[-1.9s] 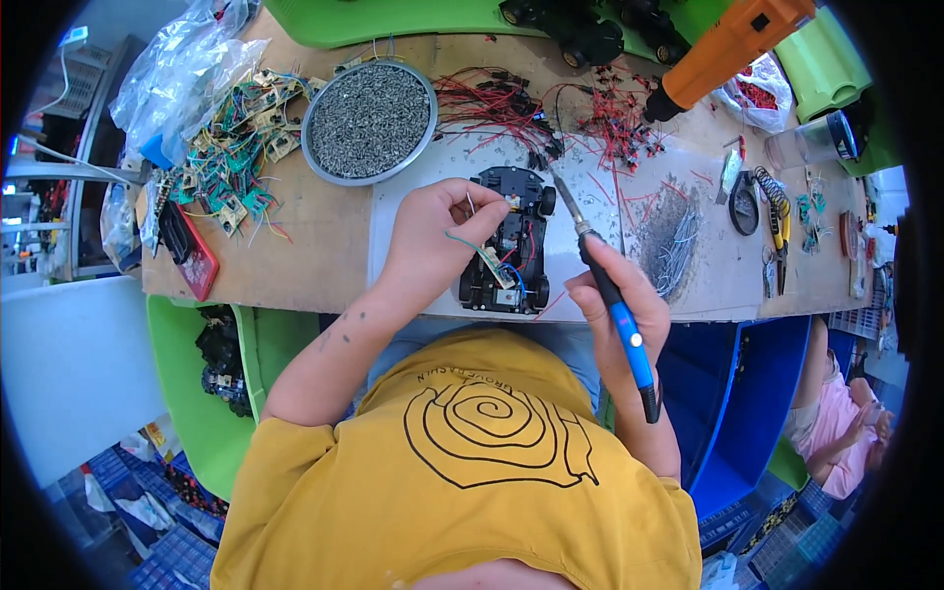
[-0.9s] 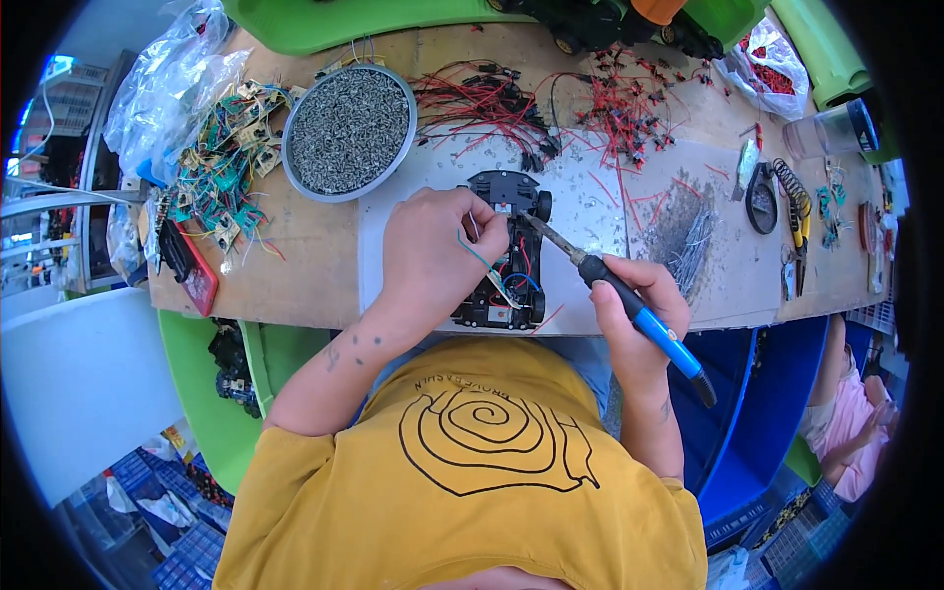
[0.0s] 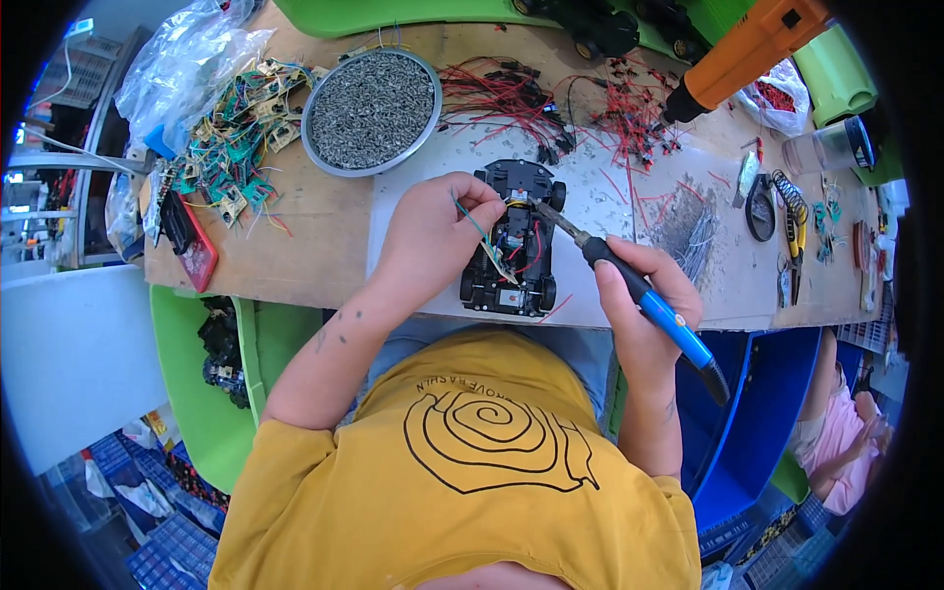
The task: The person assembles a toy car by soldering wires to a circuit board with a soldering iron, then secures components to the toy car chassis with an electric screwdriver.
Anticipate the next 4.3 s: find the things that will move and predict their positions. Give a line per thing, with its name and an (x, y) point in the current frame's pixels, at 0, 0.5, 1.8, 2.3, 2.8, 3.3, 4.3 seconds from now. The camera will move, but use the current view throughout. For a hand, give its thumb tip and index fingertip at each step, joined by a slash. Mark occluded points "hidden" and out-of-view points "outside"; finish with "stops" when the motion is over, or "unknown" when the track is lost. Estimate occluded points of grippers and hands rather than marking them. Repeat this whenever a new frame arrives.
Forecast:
blue and black soldering iron: (631, 283) (614, 277) (641, 362) (629, 375) (624, 374) (628, 371) (627, 380)
left hand: (496, 208)/(489, 212) (501, 213)/(492, 210) (498, 301)/(510, 289) (498, 306)/(497, 297) (494, 305)/(494, 299) (494, 306)/(494, 300) (494, 316)/(502, 311)
right hand: (597, 270)/(610, 246) (579, 264)/(593, 240) (616, 358)/(633, 334) (602, 369)/(617, 348) (596, 365)/(610, 345) (601, 364)/(615, 344) (601, 374)/(615, 354)

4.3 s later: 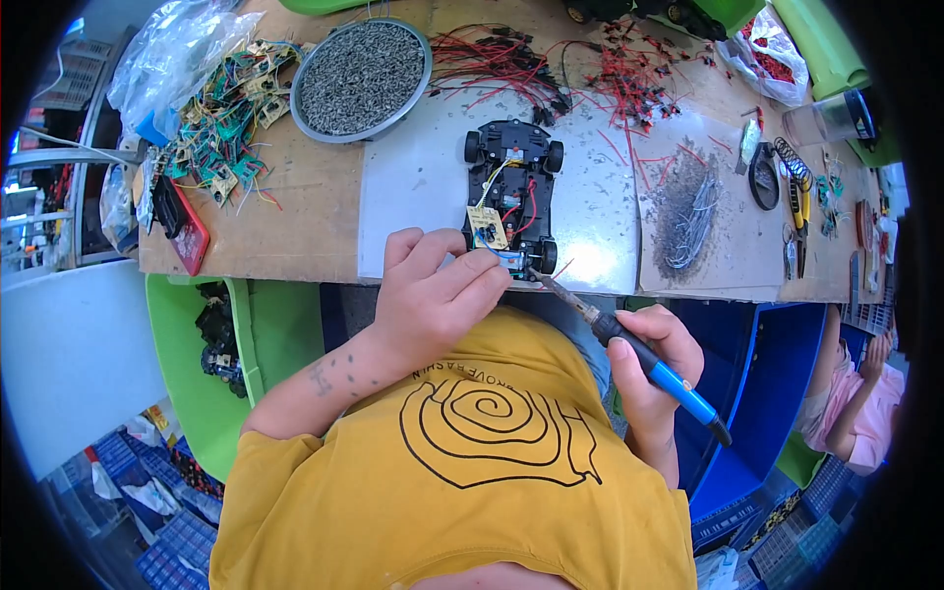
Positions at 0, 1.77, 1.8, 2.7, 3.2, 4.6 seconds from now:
blue and black soldering iron: (634, 348) (805, 305) (816, 305) (813, 227) stops
beige circuit board with wires: (487, 227) (480, 230) (482, 230) (476, 225) (465, 210) (485, 213)
left hand: (491, 284)/(499, 276) (476, 279)/(492, 271) (471, 277)/(490, 267) (460, 247)/(468, 213) (450, 242)/(467, 233) (455, 246)/(461, 205)
right hand: (606, 342)/(620, 320) (794, 277)/(801, 270) (815, 269)/(819, 267) (520, 228)/(503, 196) (509, 216)/(505, 196) (521, 234)/(526, 224)

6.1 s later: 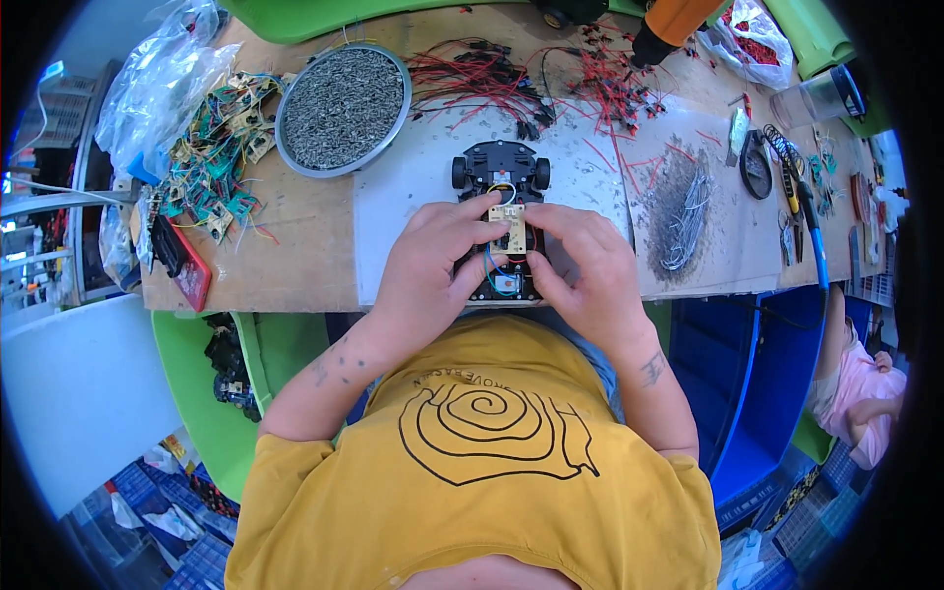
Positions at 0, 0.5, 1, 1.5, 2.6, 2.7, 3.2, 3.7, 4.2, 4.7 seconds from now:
orange electric screwdriver: (679, 16) (679, 16) (679, 16) (679, 16) outside outside (743, 182) (745, 206) stops
left hand: (492, 265)/(502, 228) (470, 269)/(483, 234) (406, 181)/(400, 169) (345, 117)/(335, 113) (503, 242)/(517, 224) (502, 245)/(515, 225) (506, 248)/(516, 225) (508, 252)/(514, 227) (515, 257)/(514, 239) (501, 261)/(503, 246)
right hand: (534, 258)/(539, 232) (522, 255)/(524, 209) (525, 259)/(529, 212) (526, 258)/(530, 212) outside outside (806, 185)/(674, 73) (765, 218)/(656, 108) (652, 170)/(636, 107) (643, 195)/(631, 125)

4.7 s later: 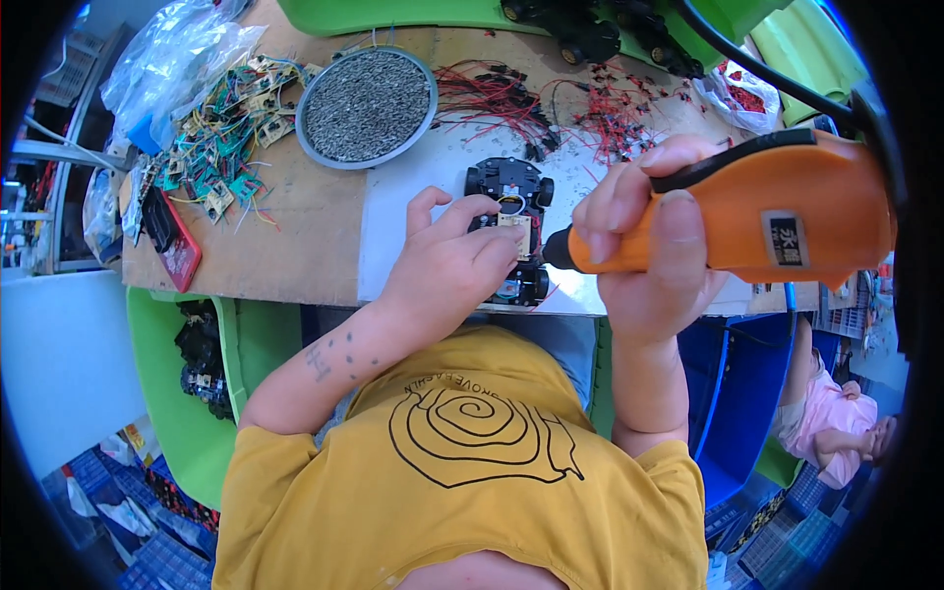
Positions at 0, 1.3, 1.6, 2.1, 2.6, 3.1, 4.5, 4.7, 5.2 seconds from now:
black toy car chassis: (509, 233) (496, 257) (502, 245) (494, 265) (504, 234) (514, 228) (509, 226) (506, 226) (163, 292)
beige circuit board with wires: (515, 236) hidden hidden hidden (501, 229) (515, 230) (516, 228) (511, 227) (150, 289)
orange electric screwdriver: (730, 218) (586, 143) (593, 128) (523, 92) (531, 62) (671, 90) (711, 158) (701, 146) (721, 74)
left hand: (501, 265)/(506, 251) (487, 246)/(497, 232) (490, 243)/(495, 234) (479, 245)/(475, 239) (485, 233)/(485, 227) (510, 244)/(506, 238) (503, 269)/(530, 245) (503, 269)/(523, 248) (156, 328)/(150, 297)
right hand: (664, 197)/(651, 148) (584, 166)/(597, 116) (597, 128)/(598, 105) (561, 137)/(555, 100) (867, 280)/(856, 277) (650, 109)/(620, 21) (601, 113)/(600, 90) (560, 124)/(561, 113) (678, 54)/(695, 41)

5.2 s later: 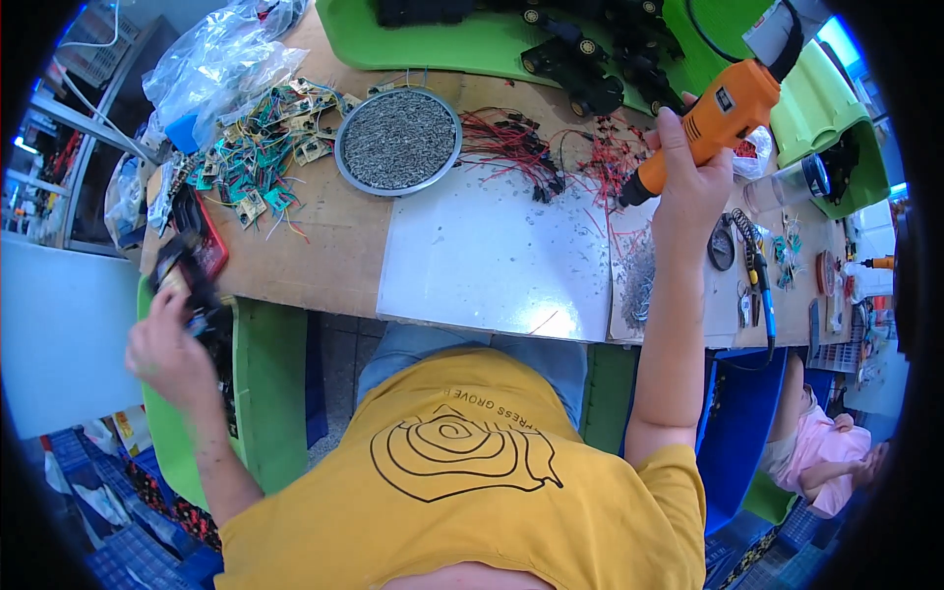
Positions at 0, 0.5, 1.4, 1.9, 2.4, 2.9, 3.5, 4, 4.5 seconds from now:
orange electric screwdriver: (708, 127) (725, 148) (685, 57) stops
black toy car chassis: (572, 72) (572, 72) (503, 260) (478, 262) (476, 248) (485, 229) (464, 257) (489, 254) (494, 237)
red wire with black connector: hidden hidden hidden hidden (558, 213) (539, 234) (557, 275) (523, 245) (496, 256)
left hand: (175, 320)/(175, 289) (497, 137)/(509, 120) (495, 298)/(503, 258) (455, 253)/(439, 249) (505, 252)/(495, 224) (512, 247)/(514, 237) (433, 235)/(415, 221) (466, 257)/(457, 229) (476, 266)/(468, 227)
right hand: (666, 114)/(683, 100) (684, 131)/(706, 115) (566, 156)/(561, 146) (593, 168)/(591, 158) (572, 168)/(554, 169) (528, 251)/(518, 244) (549, 243)/(536, 228) (544, 261)/(541, 241) (504, 275)/(514, 275)

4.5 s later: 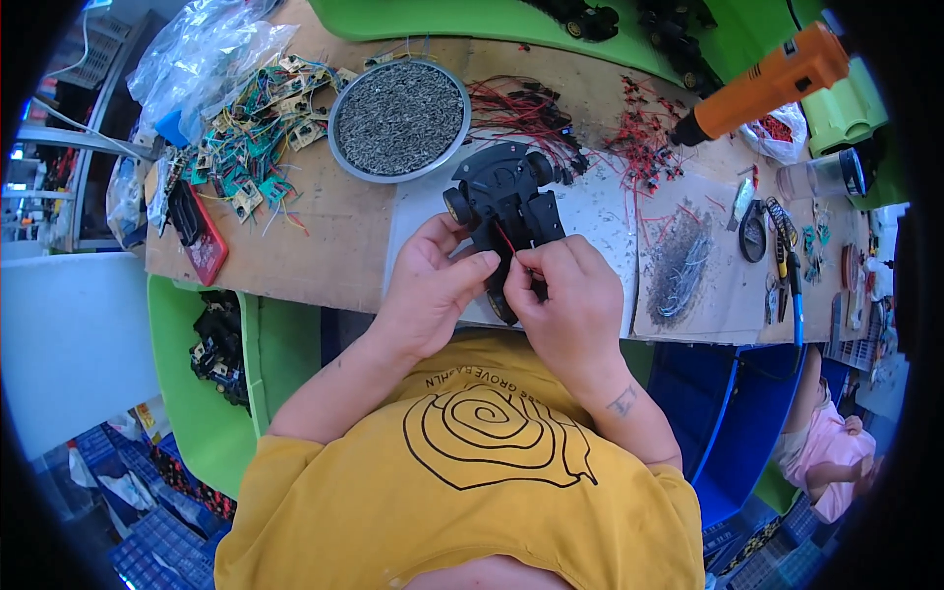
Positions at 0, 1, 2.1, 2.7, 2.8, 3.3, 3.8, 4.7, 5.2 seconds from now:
black toy car chassis: (510, 224) (511, 222) (516, 252) (514, 259) (516, 259) (529, 259) (534, 259) (528, 249) (529, 247)
red wire with black connector: (512, 248) (510, 242) (529, 252) (527, 240) (529, 240) (542, 204) (540, 201) stops
red wire with small switch: hidden hidden hidden hidden hidden (637, 189) (588, 223) (529, 284) (526, 282)
left hand: (490, 258)/(481, 212) (489, 261)/(482, 212) (536, 259)/(532, 264) (526, 238)/(526, 212) (531, 238)/(532, 216) (537, 223)/(529, 224) (555, 231)/(566, 199) (506, 297)/(509, 279) (505, 302)/(509, 282)
right hand: (521, 269)/(532, 270) (508, 255)/(518, 247) (538, 262)/(537, 243) (543, 252)/(540, 235) (544, 253)/(541, 236) (642, 198)/(656, 197) (610, 240)/(611, 228) (550, 296)/(548, 282) (554, 297)/(543, 279)

